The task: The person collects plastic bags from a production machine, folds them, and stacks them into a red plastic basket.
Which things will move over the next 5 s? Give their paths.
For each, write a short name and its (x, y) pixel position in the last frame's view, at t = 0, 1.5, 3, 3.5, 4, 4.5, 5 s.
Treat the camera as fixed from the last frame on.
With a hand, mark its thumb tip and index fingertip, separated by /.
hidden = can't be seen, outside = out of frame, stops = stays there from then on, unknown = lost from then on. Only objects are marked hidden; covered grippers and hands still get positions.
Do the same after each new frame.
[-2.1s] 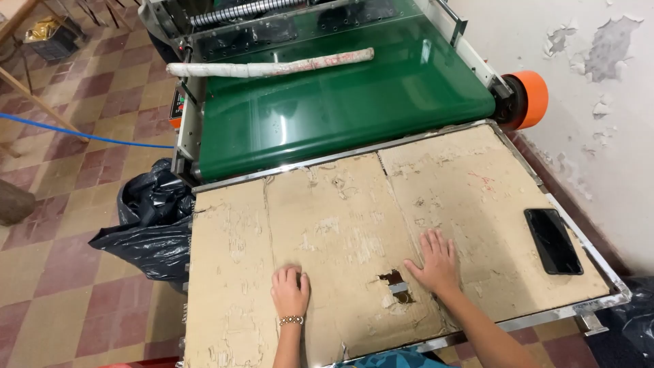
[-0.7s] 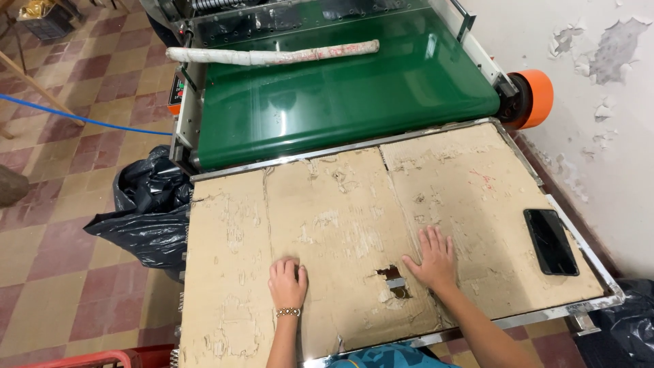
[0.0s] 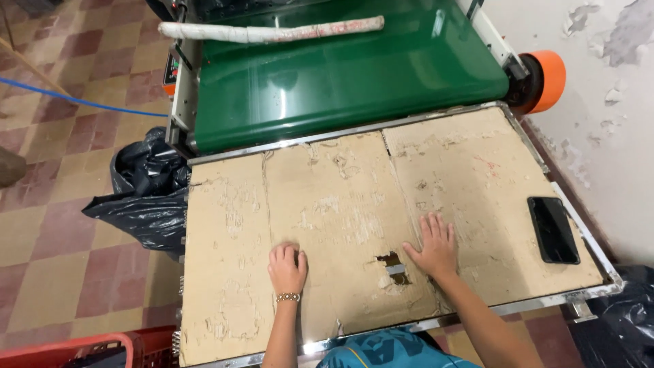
stack of folded black plastic bags: (100, 361) (100, 361) (100, 361) (100, 361) (100, 361) (100, 361) outside
left hand: (303, 253)/(298, 252) (301, 254)/(297, 252) (315, 259)/(300, 245) (355, 336)/(341, 318) outside outside outside
right hand: (403, 243)/(422, 219) (403, 244)/(422, 216) (402, 246)/(421, 217) (405, 245)/(423, 232) outside/(272, 365) outside outside

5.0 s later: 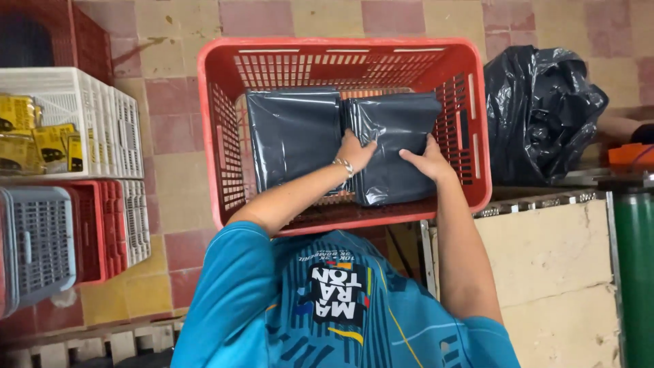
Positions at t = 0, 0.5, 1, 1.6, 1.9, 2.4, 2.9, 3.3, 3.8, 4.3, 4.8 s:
stack of folded black plastic bags: (392, 147) (398, 146) (400, 149) (407, 144) (403, 143) (402, 142) (409, 143) stops
stack of folded black plastic bags: (295, 140) (295, 140) (295, 140) (295, 140) (295, 140) (295, 140) (295, 140) (303, 150) (300, 150) (319, 157) (294, 156)
left hand: (377, 142)/(350, 131) (387, 143)/(370, 121) (379, 145)/(363, 138) (380, 137)/(363, 121) (424, 131)/(432, 103) (421, 129)/(423, 97) (324, 97)/(314, 69) (315, 104)/(301, 93) (315, 100)/(297, 89) (304, 114)/(286, 85) (270, 135)/(252, 130)
right hand: (398, 152)/(427, 134) (409, 138)/(431, 134) (416, 141)/(431, 143) (431, 138)/(444, 126) (395, 173)/(402, 184) (373, 193)/(387, 186) (333, 177)/(334, 174) (302, 214)/(284, 197) (304, 215)/(293, 194) (344, 204)/(337, 185) (313, 177)/(314, 145)

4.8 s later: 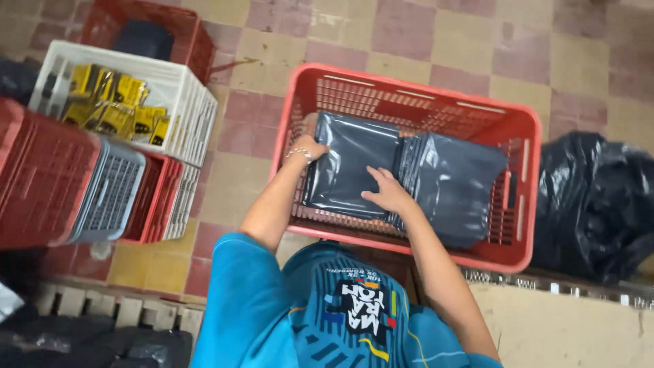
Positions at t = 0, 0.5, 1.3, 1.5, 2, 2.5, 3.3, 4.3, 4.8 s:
stack of folded black plastic bags: (353, 167) (345, 167) (416, 184) (452, 207) hidden hidden hidden hidden hidden
left hand: (332, 149)/(318, 141) (331, 141)/(310, 131) (339, 161)/(330, 117) unknown
right hand: (359, 194)/(367, 168) (361, 200)/(365, 174) (413, 206)/(416, 187) (498, 274)/(498, 260) outside outside outside outside outside

